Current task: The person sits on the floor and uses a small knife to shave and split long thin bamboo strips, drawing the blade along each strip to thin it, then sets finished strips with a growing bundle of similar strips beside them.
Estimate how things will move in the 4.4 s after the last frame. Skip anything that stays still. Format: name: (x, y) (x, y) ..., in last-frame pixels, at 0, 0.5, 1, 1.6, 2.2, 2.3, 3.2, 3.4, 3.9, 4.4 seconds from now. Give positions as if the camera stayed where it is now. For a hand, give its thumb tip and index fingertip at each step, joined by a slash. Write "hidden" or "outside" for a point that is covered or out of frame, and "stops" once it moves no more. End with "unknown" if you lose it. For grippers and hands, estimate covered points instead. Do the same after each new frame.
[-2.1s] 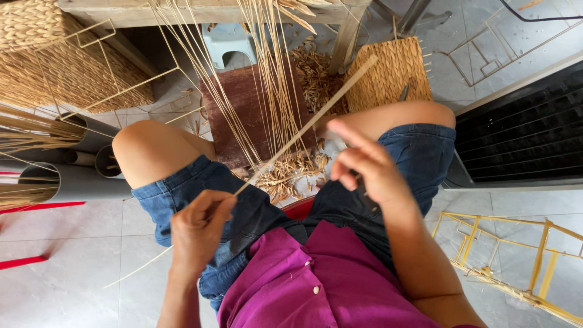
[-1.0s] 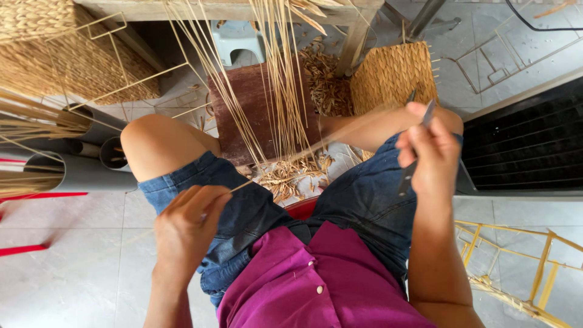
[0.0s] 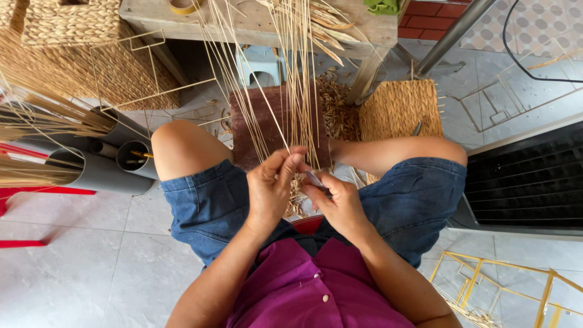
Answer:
small black-handled knife: (322, 189) (344, 207) (345, 200) (391, 185) (365, 195) (374, 190) (342, 218) (324, 212) (365, 190) (426, 175)
long thin bamboo strip: (252, 73) (321, 102) (323, 174) (339, 171) (288, 196) (283, 197) (260, 197) (273, 202) (279, 196) (273, 198)
left hand: (295, 152)/(299, 140) (277, 154)/(286, 142) (275, 209)/(282, 199) (235, 222)/(244, 219) (254, 217)/(261, 214) (246, 218)/(253, 216) (244, 211)/(250, 212) (258, 215)/(266, 216) (240, 222)/(249, 225) (226, 223)/(235, 229)
right hand: (309, 186)/(305, 171) (336, 184)/(324, 163) (337, 179)/(324, 167) (390, 162)/(380, 147) (359, 172)/(348, 157) (370, 168)/(359, 152) (326, 193)/(315, 169) (311, 194)/(300, 177) (361, 168)/(353, 151) (439, 152)/(438, 134)

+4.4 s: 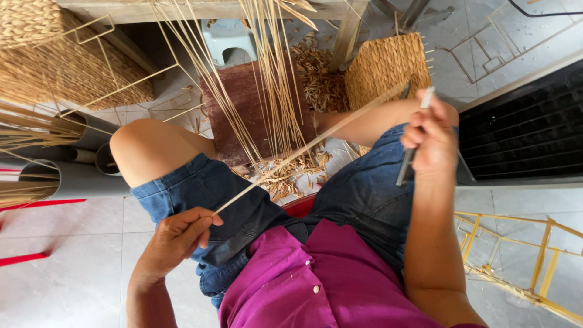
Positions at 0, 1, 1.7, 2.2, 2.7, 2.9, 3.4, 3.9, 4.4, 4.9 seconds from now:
small black-handled knife: (414, 138) (371, 149) (356, 150) (351, 153) (350, 154) (351, 155) (351, 157) (341, 162) (315, 181) (330, 170)
long thin bamboo strip: (255, 184) (194, 130) (250, 35) hidden hidden hidden hidden hidden hidden hidden
long thin bamboo strip: hidden hidden hidden hidden (213, 53) (216, 46) (210, 30) (162, 60) (353, 112) (325, 142)
left hand: (208, 217)/(220, 222) (189, 103)/(205, 95) (247, 14)/(234, 2) (214, 52)/(200, 49) (209, 50)/(209, 58) (207, 37)/(208, 47) (200, 9)/(205, 12) (133, 5)/(152, 3) (274, 185)/(279, 184) (263, 190)/(269, 186)
right hand: (426, 112)/(424, 92) (375, 120)/(369, 108) (351, 125)/(344, 118) (343, 131)/(335, 126) (344, 132)/(335, 126) (343, 132)/(335, 126) (343, 133)/(335, 127) (332, 142)/(322, 133) (307, 171)/(293, 147) (322, 157)/(306, 146)

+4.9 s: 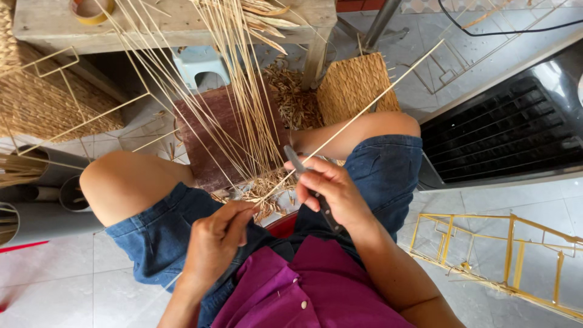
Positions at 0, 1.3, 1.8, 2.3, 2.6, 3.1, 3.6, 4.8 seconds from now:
small black-handled knife: (312, 189) (291, 210) (343, 170) (399, 144) (293, 213) (331, 175) (416, 154) (414, 146)
long thin bamboo strip: (305, 161) (283, 174) (269, 187) (226, 176) (278, 172) (276, 181) (204, 195) hidden
left hand: (248, 214)/(253, 210) (242, 217)/(246, 214) (209, 233)/(216, 229) (183, 232)/(189, 229) (237, 215)/(242, 211) (220, 224)/(225, 220) (184, 222)/(189, 223) (22, 194)/(34, 187)
right hand: (304, 176)/(287, 167) (281, 201)/(266, 185) (338, 157)/(325, 140) (397, 126)/(392, 105) (288, 201)/(271, 180) (327, 162)/(313, 149) (416, 127)/(409, 117) (419, 125)/(416, 122)

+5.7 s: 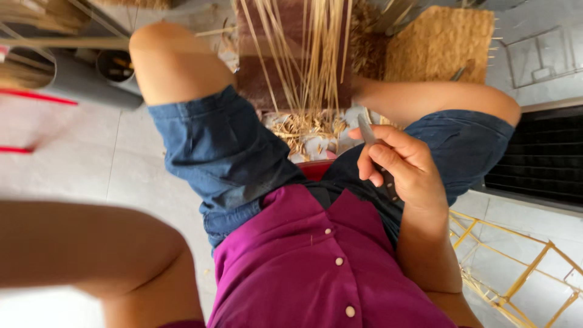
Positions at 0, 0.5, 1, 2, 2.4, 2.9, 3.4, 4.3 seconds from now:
small black-handled knife: (378, 159) (365, 154) (367, 149) (444, 131) (459, 129) (357, 158) (392, 145) (477, 140)
long thin bamboo strip: hidden (283, 100) (362, 115) (279, 151) (277, 128) (366, 128) (348, 134) (289, 115)
right hand: (374, 148)/(355, 137) (365, 140)/(356, 106) (366, 132)/(352, 112) (455, 115)/(449, 91) (468, 113)/(466, 81) (353, 145)/(335, 131) (393, 130)/(376, 113) (486, 121)/(524, 80)

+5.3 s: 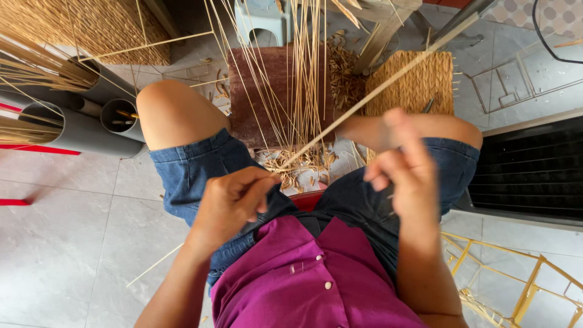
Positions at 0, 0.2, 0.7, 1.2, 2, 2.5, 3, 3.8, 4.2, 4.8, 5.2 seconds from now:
small black-handled knife: (386, 170) (337, 184) (398, 143) (381, 148) (377, 147) (376, 146) (380, 146) (377, 146) (378, 147) (379, 180) (373, 179)
long thin bamboo strip: (305, 149) (333, 156) (213, 69) (304, 22) hidden hidden hidden hidden hidden hidden hidden
long thin bamboo strip: hidden hidden hidden hidden hidden hidden hidden (266, 30) outside (417, 100) (428, 147)
left hand: (269, 181)/(275, 182) (291, 185)/(300, 182) (210, 78)/(229, 80) outside (369, 48)/(419, 39) (318, 63)/(353, 51) (379, 43)/(376, 48) (271, 34)/(270, 27) outside (424, 114)/(443, 94) (460, 169)/(476, 151)
right hand: (388, 155)/(394, 119) (333, 171)/(323, 147) (406, 125)/(404, 113) (382, 129)/(376, 121) (378, 130)/(372, 122) (377, 129)/(370, 121) (382, 128)/(376, 125) (378, 129)/(371, 123) (378, 129)/(371, 121) (389, 131)/(389, 120) (413, 153)/(415, 123)

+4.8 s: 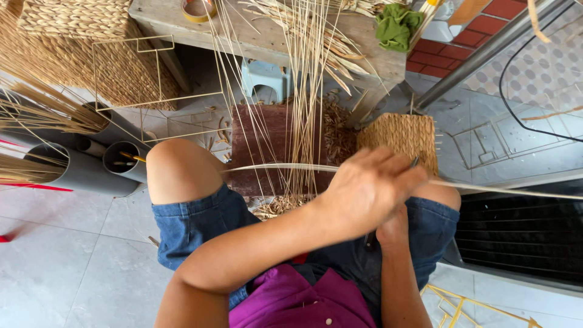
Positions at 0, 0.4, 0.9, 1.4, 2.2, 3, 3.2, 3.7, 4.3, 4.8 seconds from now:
small black-handled knife: (370, 239) (363, 239) (353, 239) (415, 223) (385, 229) (382, 222) (384, 224) (438, 223) (323, 246) (382, 230)
long thin bamboo strip: (401, 178) (410, 229) (374, 206) (314, 230) (290, 224) (276, 235) (277, 232) (267, 234) (332, 212) (346, 210)
left hand: (408, 190)/(422, 175) (439, 252)/(450, 238) (306, 241)/(307, 235) (244, 251)/(252, 245) (236, 247)/(238, 239) (230, 251)/(230, 243) (228, 250)/(228, 242) (221, 250)/(221, 242) (277, 243)/(275, 234) (246, 248)/(248, 244)
right hand: (379, 192)/(379, 181) (400, 220)/(400, 193) (353, 225)/(342, 209) (422, 209)/(417, 190) (384, 230)/(400, 189) (375, 221)/(380, 186) (377, 220)/(385, 186) (444, 210)/(454, 189) (320, 243)/(314, 213) (381, 215)/(375, 194)

